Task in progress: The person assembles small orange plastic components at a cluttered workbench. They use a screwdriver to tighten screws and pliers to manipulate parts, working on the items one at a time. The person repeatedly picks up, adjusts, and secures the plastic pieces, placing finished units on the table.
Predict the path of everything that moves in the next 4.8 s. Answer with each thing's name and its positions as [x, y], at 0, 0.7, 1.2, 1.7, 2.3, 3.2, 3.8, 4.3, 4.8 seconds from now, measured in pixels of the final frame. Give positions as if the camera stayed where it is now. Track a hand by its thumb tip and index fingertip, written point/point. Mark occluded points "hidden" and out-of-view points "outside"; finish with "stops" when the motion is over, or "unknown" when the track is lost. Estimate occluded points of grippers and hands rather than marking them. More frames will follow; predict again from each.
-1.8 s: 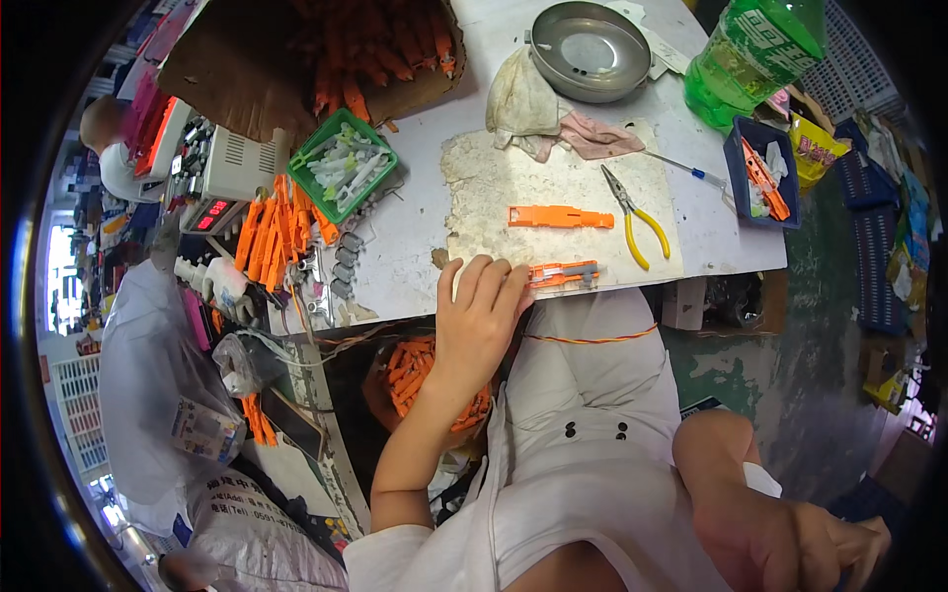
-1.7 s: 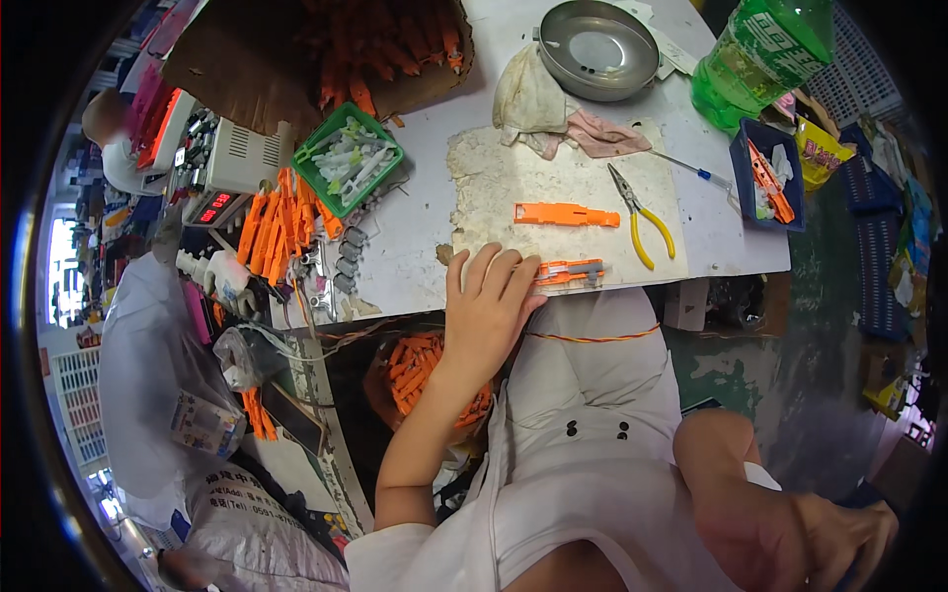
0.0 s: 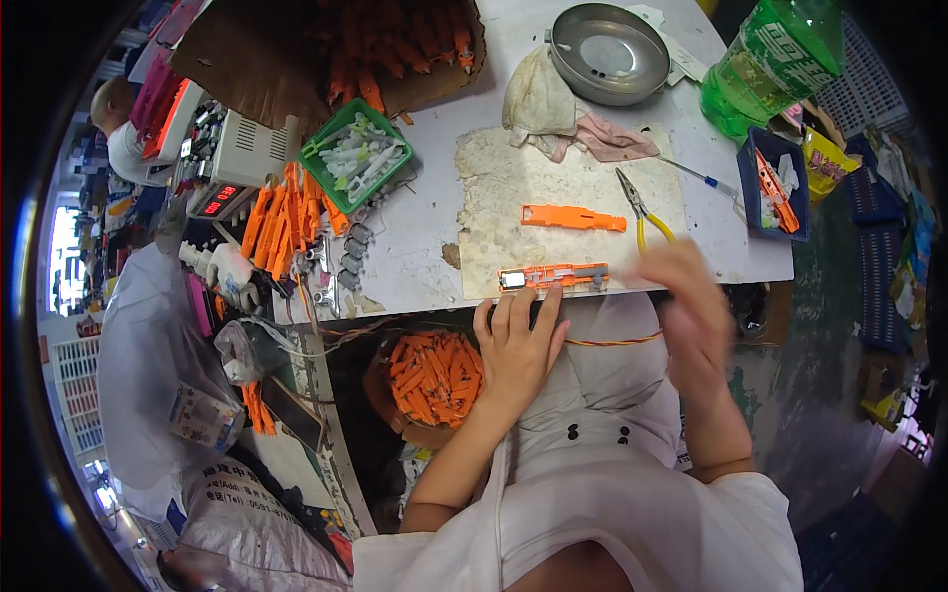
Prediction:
orange plastic cover: [572, 218] [572, 218] [562, 216] [559, 226] [543, 275] [550, 278] [553, 283] [537, 276] [562, 281]
left hand: [562, 327]/[558, 288] [563, 328]/[560, 288] [563, 327]/[560, 289] [487, 305]/[465, 273] [523, 290]/[514, 261] [522, 291]/[518, 266] [523, 294]/[521, 270] [516, 285]/[517, 263] [529, 305]/[519, 282]
right hand: [650, 318]/[645, 280] [568, 271]/[567, 264] [573, 245]/[570, 229] [577, 248]/[566, 220] [564, 289]/[549, 264] [594, 282]/[598, 266] [591, 279]/[615, 266] [553, 288]/[566, 256] [600, 292]/[604, 259]

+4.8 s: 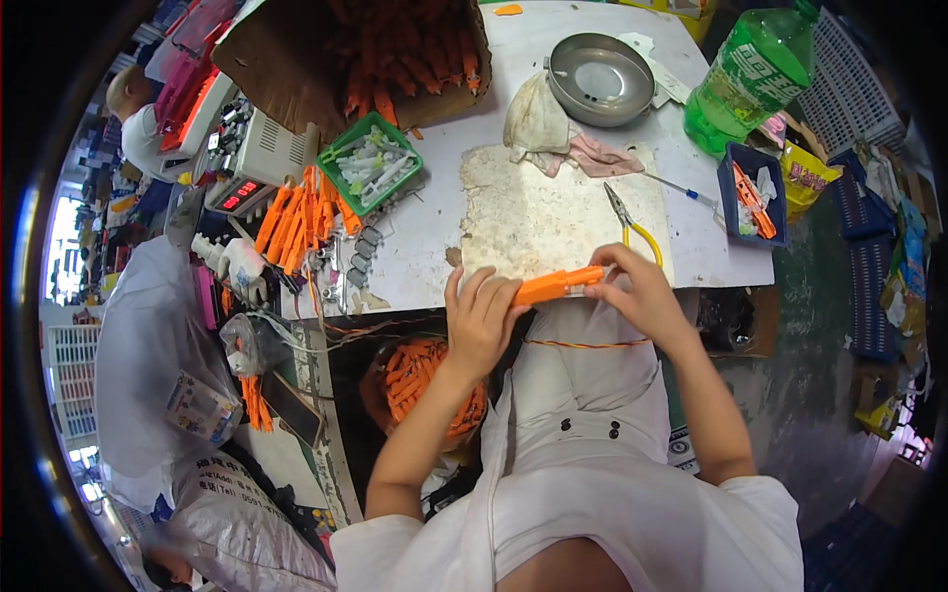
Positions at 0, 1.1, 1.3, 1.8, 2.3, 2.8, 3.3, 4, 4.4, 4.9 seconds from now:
orange plastic pen body with motor: [557, 292] [564, 320] [550, 313] [525, 311] [524, 310] [524, 305] [539, 301] [569, 292] [551, 261] [543, 253]
orange plastic cover: [554, 284] [563, 318] [550, 311] [524, 310] [523, 309] [524, 304] [540, 299] [570, 290] [552, 259] [544, 251]
twisted red-yellow cable with plug: [592, 346] [592, 346] [592, 346] [592, 346] [592, 346] [592, 346] [609, 353] [668, 379] [602, 322] [584, 315]
left hand: [523, 306]/[515, 283] [565, 347]/[587, 320] [542, 332]/[573, 299] [507, 336]/[554, 291] [509, 327]/[550, 289] [511, 328]/[547, 286] [545, 325]/[559, 288] [580, 308]/[587, 280] [576, 278]/[561, 245] [569, 267]/[553, 237]
right hand: [588, 293]/[592, 264] [755, 306]/[699, 257] [892, 434]/[857, 420] unknown

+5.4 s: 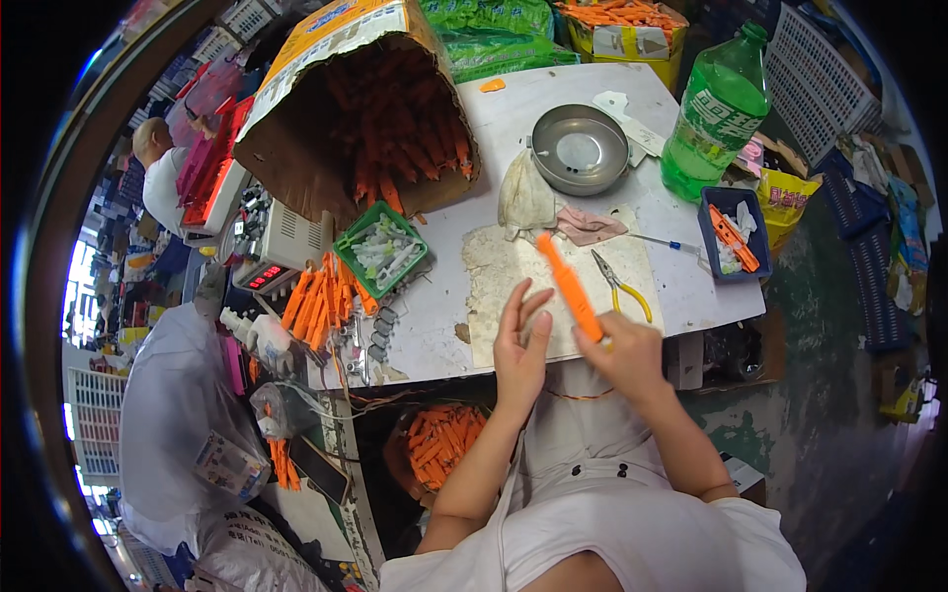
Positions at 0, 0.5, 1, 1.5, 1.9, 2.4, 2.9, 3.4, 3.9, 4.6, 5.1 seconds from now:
orange plastic pen body with motor: [570, 289] [616, 206] [613, 206] [614, 207] [613, 207] [612, 208] [610, 208] [618, 192] hidden hidden hidden
orange plastic cover: [570, 289] [616, 206] [613, 206] [614, 207] [613, 207] [612, 208] [610, 208] [618, 192] hidden hidden hidden
twisted red-yellow cable with plug: [584, 397] [622, 360] [623, 361] [622, 362] [622, 362] [623, 361] [618, 362] [627, 345] [606, 363] [579, 385] [577, 377]
left hand: [545, 313]/[527, 283] [525, 303]/[522, 288] [529, 305]/[531, 293] [529, 307]/[533, 295] [531, 307]/[535, 295] [531, 307]/[536, 296] [532, 308]/[536, 297] [538, 306]/[541, 293] [541, 306]/[543, 294] [462, 151]/[466, 138] [473, 244]/[483, 234]
right hand: [576, 335]/[597, 331] [616, 238]/[634, 248] [615, 240]/[633, 250] [612, 241]/[628, 249] [610, 241]/[627, 249] [611, 242]/[625, 248] [608, 242]/[622, 249] [620, 231]/[614, 250] [507, 412]/[513, 396] [578, 315]/[579, 337] [568, 312]/[572, 321]

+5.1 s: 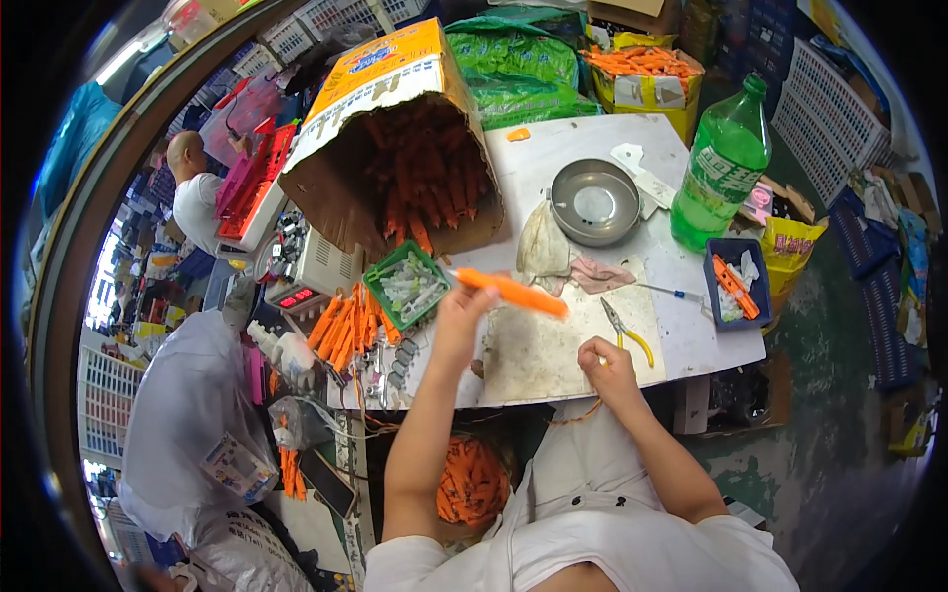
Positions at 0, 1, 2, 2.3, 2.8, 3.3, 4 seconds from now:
twisted red-yellow cable with plug: [582, 416] [570, 415] [618, 402] [631, 398] [589, 421] [628, 477] [608, 454]
assembled orange plastic pen: [511, 292] [544, 332] [610, 272] [625, 258] [554, 321] [534, 333] [526, 348]
left hand: [492, 288]/[502, 279] [568, 354]/[525, 313] [554, 350]/[553, 338] [555, 350]/[556, 340] [551, 346]/[534, 319] [538, 348]/[520, 320] [527, 364]/[531, 334]
right hand: [575, 355]/[579, 363] [560, 377]/[578, 366] unknown

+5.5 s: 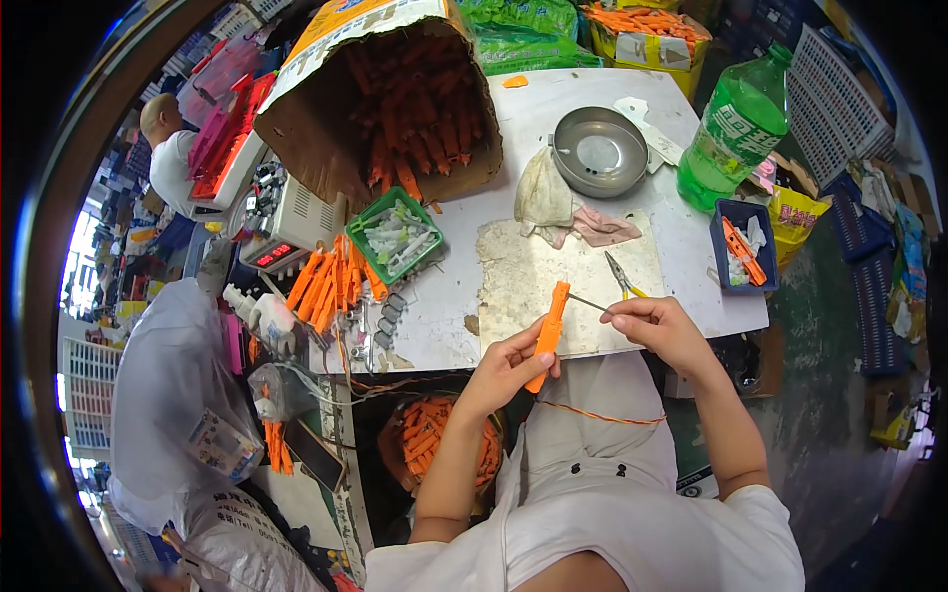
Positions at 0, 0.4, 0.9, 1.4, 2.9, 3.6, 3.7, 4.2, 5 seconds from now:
assembled orange plastic pen: [548, 336] [548, 327] [542, 325] [542, 330] [558, 345] [519, 304] [510, 301] [512, 310] [525, 318]
blue-handled screwdriver: [610, 312] [613, 304] [602, 331] [593, 342] [626, 303] [585, 317] [589, 312] [566, 321] [588, 330]
left hand: [552, 356]/[554, 316] [554, 347]/[556, 309] [547, 345]/[546, 303] [548, 353]/[545, 310] [552, 353]/[567, 334] [516, 318]/[521, 282] [510, 314]/[510, 283] [515, 326]/[518, 297] [520, 334]/[524, 304]
right hand: [616, 318]/[604, 328] [612, 316]/[604, 303] [605, 333]/[589, 349] [603, 349]/[595, 342] [598, 314]/[596, 293] [579, 320]/[581, 309] [587, 320]/[589, 298] [592, 337]/[582, 312] [607, 337]/[594, 323]

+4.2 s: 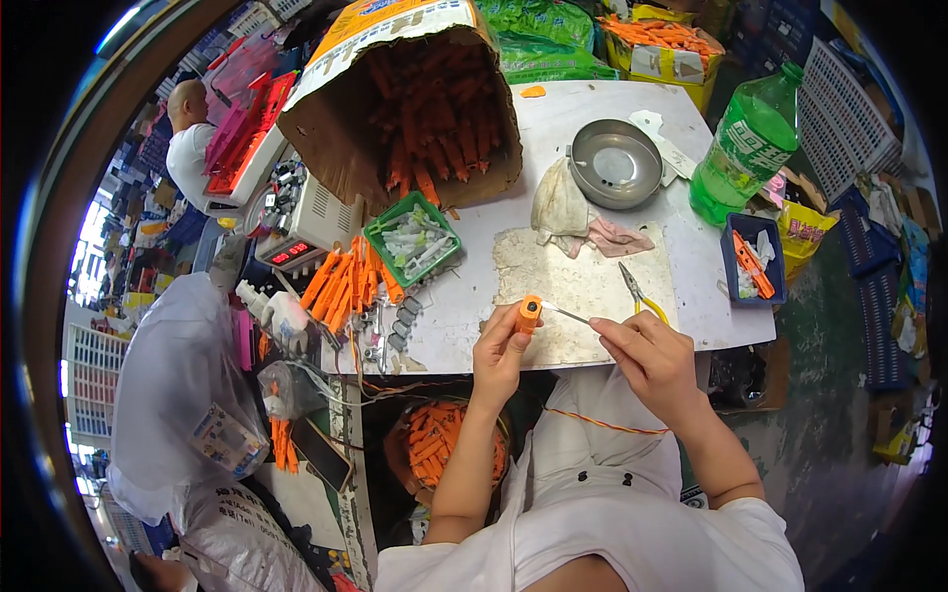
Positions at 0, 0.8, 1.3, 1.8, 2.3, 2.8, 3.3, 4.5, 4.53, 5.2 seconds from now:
assembled orange plastic pen: [527, 317] [539, 325] [539, 322] [535, 322] [543, 324] [543, 321] [548, 325] [561, 318] stops
blue-handled screwdriver: [594, 324] [608, 334] [608, 333] [599, 338] [603, 346] [609, 335] [604, 345] [613, 352] stops
left hand: [531, 333]/[534, 305] [535, 341]/[539, 312] [535, 336]/[539, 310] [531, 335]/[535, 310] [534, 340]/[541, 312] [538, 334]/[539, 307] [552, 331]/[547, 298] [564, 317]/[563, 292] [564, 317]/[563, 292] [569, 324]/[561, 300]
right hand: [606, 345]/[597, 320] [619, 345]/[607, 332] [619, 344]/[608, 325] [611, 356]/[602, 332] [617, 364]/[606, 341] [618, 350]/[605, 334] [611, 355]/[600, 337] [623, 360]/[612, 348] [623, 360]/[612, 348] [624, 373]/[615, 357]

